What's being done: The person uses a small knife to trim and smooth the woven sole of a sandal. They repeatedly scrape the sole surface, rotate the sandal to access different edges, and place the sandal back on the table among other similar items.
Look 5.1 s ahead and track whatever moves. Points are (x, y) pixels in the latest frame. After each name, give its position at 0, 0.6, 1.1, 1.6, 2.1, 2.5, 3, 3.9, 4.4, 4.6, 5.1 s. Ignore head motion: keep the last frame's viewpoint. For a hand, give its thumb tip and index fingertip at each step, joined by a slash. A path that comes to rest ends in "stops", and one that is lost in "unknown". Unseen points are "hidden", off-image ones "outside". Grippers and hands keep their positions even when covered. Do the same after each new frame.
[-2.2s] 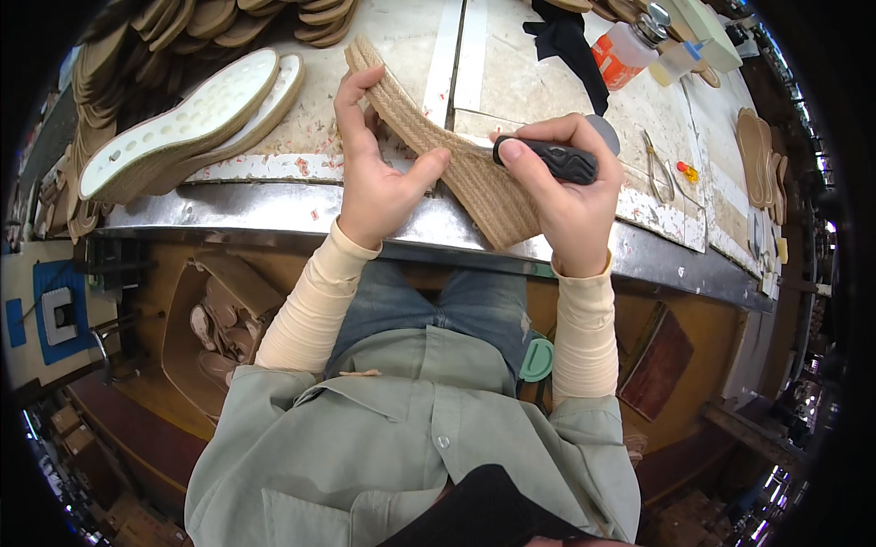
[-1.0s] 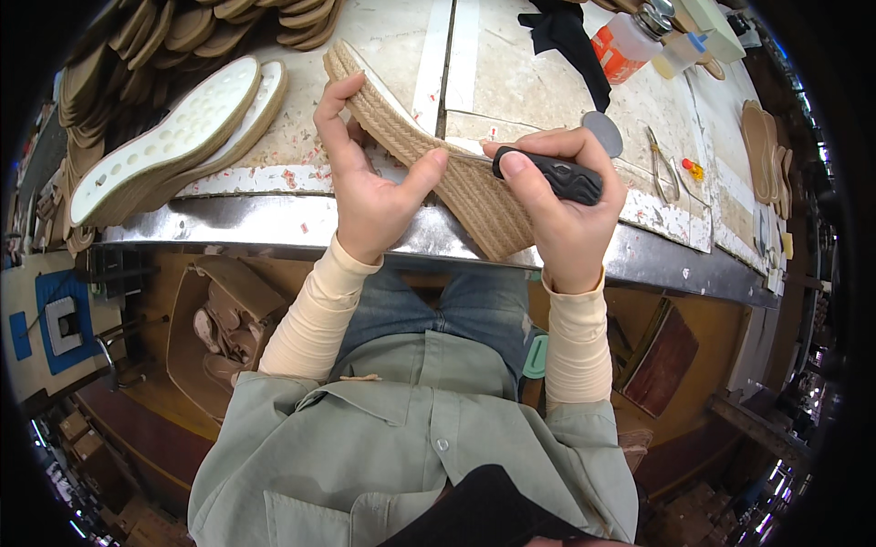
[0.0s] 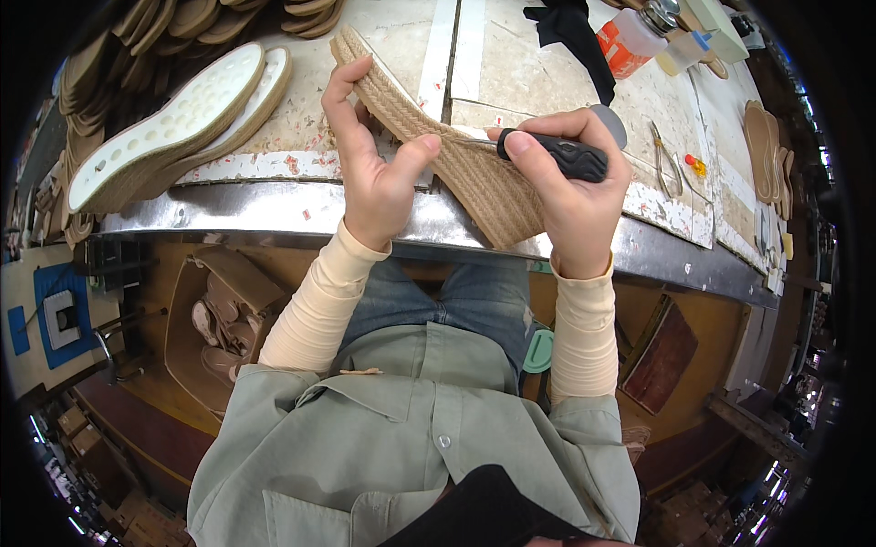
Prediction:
small black-handled knife tool: (547, 152) (540, 155) (545, 155) (551, 155) (547, 156) (544, 157) (540, 157) (529, 155) (533, 152) (528, 153) (553, 148)
left hand: (430, 138)/(365, 58) (435, 138)/(368, 58) (441, 140)/(367, 59) (444, 137)/(370, 59) (445, 143)/(369, 61) (442, 141)/(363, 59) (432, 145)/(364, 57) (428, 142)/(365, 60) (432, 143)/(366, 60) (432, 142)/(360, 60) (448, 144)/(368, 61)
right hand: (510, 136)/(525, 135) (502, 142)/(520, 137) (508, 141)/(524, 137) (511, 136)/(530, 138) (511, 141)/(527, 139) (505, 144)/(523, 141) (502, 144)/(520, 140) (490, 139)/(509, 138) (494, 137)/(512, 138) (490, 138)/(512, 138) (517, 127)/(529, 129)

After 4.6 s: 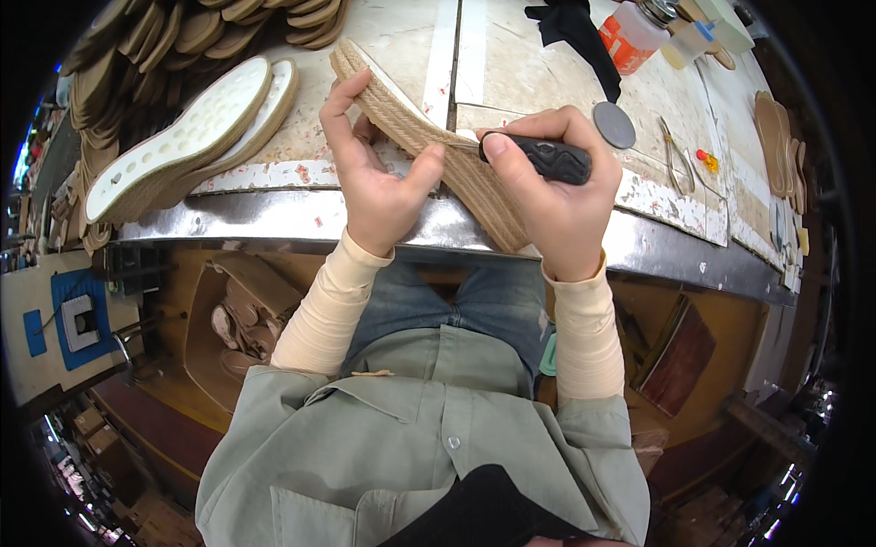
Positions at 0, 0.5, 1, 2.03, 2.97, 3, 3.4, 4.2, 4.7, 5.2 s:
woven wedge sandal sole with white top: (435, 148) (449, 150) (437, 148) (462, 161) (441, 160) (441, 162) (449, 154) (519, 156) (426, 120) (456, 153)
small black-handled knife tool: (531, 155) (556, 148) (526, 147) (642, 187) (518, 135) (518, 137) (578, 123) (648, 211) (666, 216) (604, 176)
left hand: (437, 147)/(362, 70) (454, 149)/(370, 70) (424, 139)/(364, 70) (369, 154)/(350, 59) (428, 164)/(343, 46) (431, 167)/(344, 47) (443, 157)/(345, 37) (494, 190)/(599, 138) (428, 178)/(334, 114) (409, 224)/(360, 146)
right hand: (492, 141)/(515, 141) (518, 129)/(531, 130) (481, 137)/(504, 131) (633, 164)/(634, 166) (474, 134)/(490, 131) (474, 136)/(490, 133) (555, 105)/(554, 103) (643, 190)/(647, 196) (671, 204)/(669, 201) (595, 173)/(608, 152)

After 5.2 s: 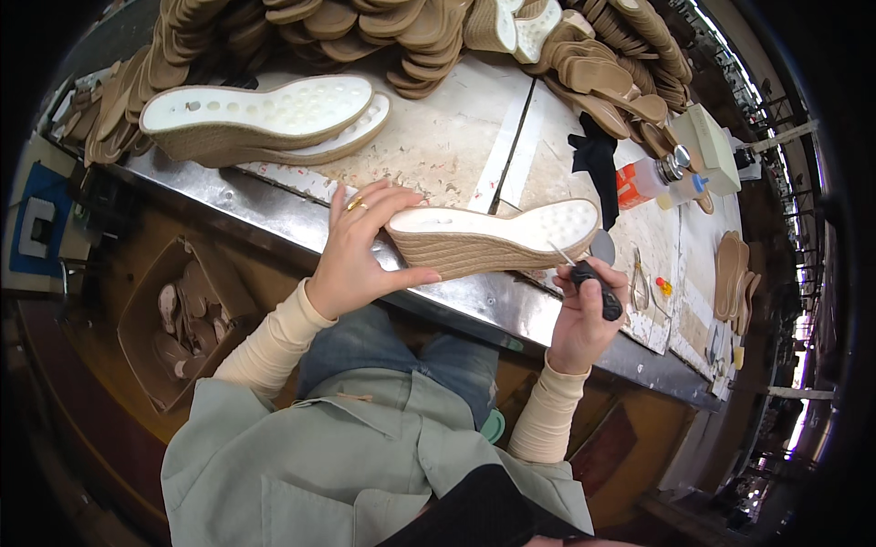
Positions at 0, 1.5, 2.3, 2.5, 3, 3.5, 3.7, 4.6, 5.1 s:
woven wedge sandal sole with white top: (490, 238) (471, 225) (479, 226) (479, 225) (488, 228) (496, 227) stops
small black-handled knife tool: (591, 286) (509, 248) (505, 247) (500, 253) (564, 267) (552, 253) (550, 251) (579, 244) (569, 247)
left hand: (431, 281)/(417, 202) (430, 231)/(440, 208) (436, 231)/(445, 210) (433, 229)/(442, 209) (432, 217)/(449, 202) (473, 231)/(481, 205) (478, 227)/(488, 206) (488, 225)/(494, 212) (494, 228)/(498, 214)
right hand: (586, 283)/(598, 269) (483, 229)/(504, 228) (476, 232)/(497, 230) (467, 237)/(492, 234) (540, 249)/(562, 249) (526, 243)/(542, 235) (524, 242)/(541, 233) (558, 238)/(577, 230) (543, 241)/(563, 233)

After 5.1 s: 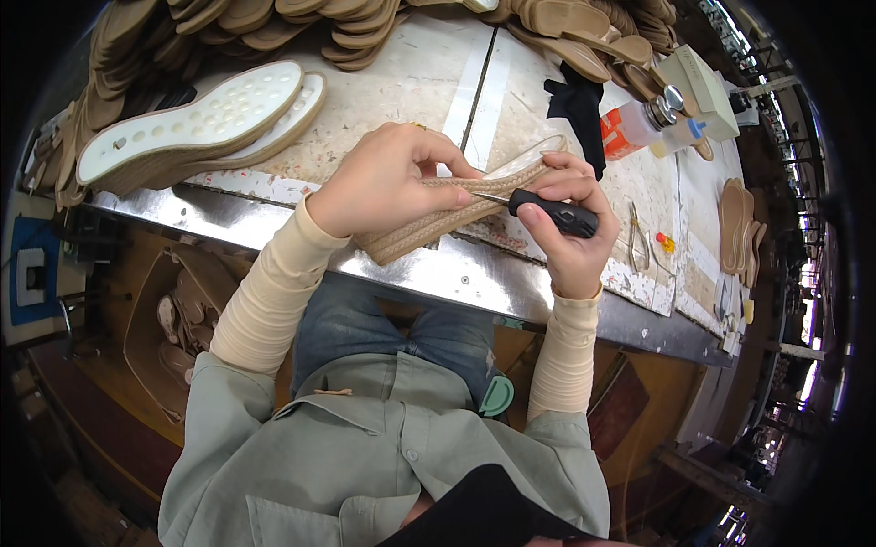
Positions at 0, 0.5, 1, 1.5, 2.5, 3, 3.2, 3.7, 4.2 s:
woven wedge sandal sole with white top: (463, 201) (467, 198) (474, 195) (467, 198) (440, 229) (169, 105) (171, 98) stops
small black-handled knife tool: (547, 212) (576, 205) (573, 203) (581, 202) (602, 248) (600, 268) (613, 292) (587, 279) (594, 286)
left hand: (458, 199)/(462, 182) (466, 198)/(467, 182) (492, 204)/(492, 181) (483, 182)/(485, 163) (380, 280)/(387, 227) (109, 158)/(124, 77) (172, 100)/(188, 8) (453, 5)/outside outside
right hand: (517, 208)/(539, 197) (557, 191)/(568, 192) (551, 192)/(567, 188) (574, 187)/(583, 190) (619, 246)/(612, 250) (610, 263)/(608, 265) (619, 284)/(620, 286) (587, 265)/(594, 270) (592, 272)/(597, 277)

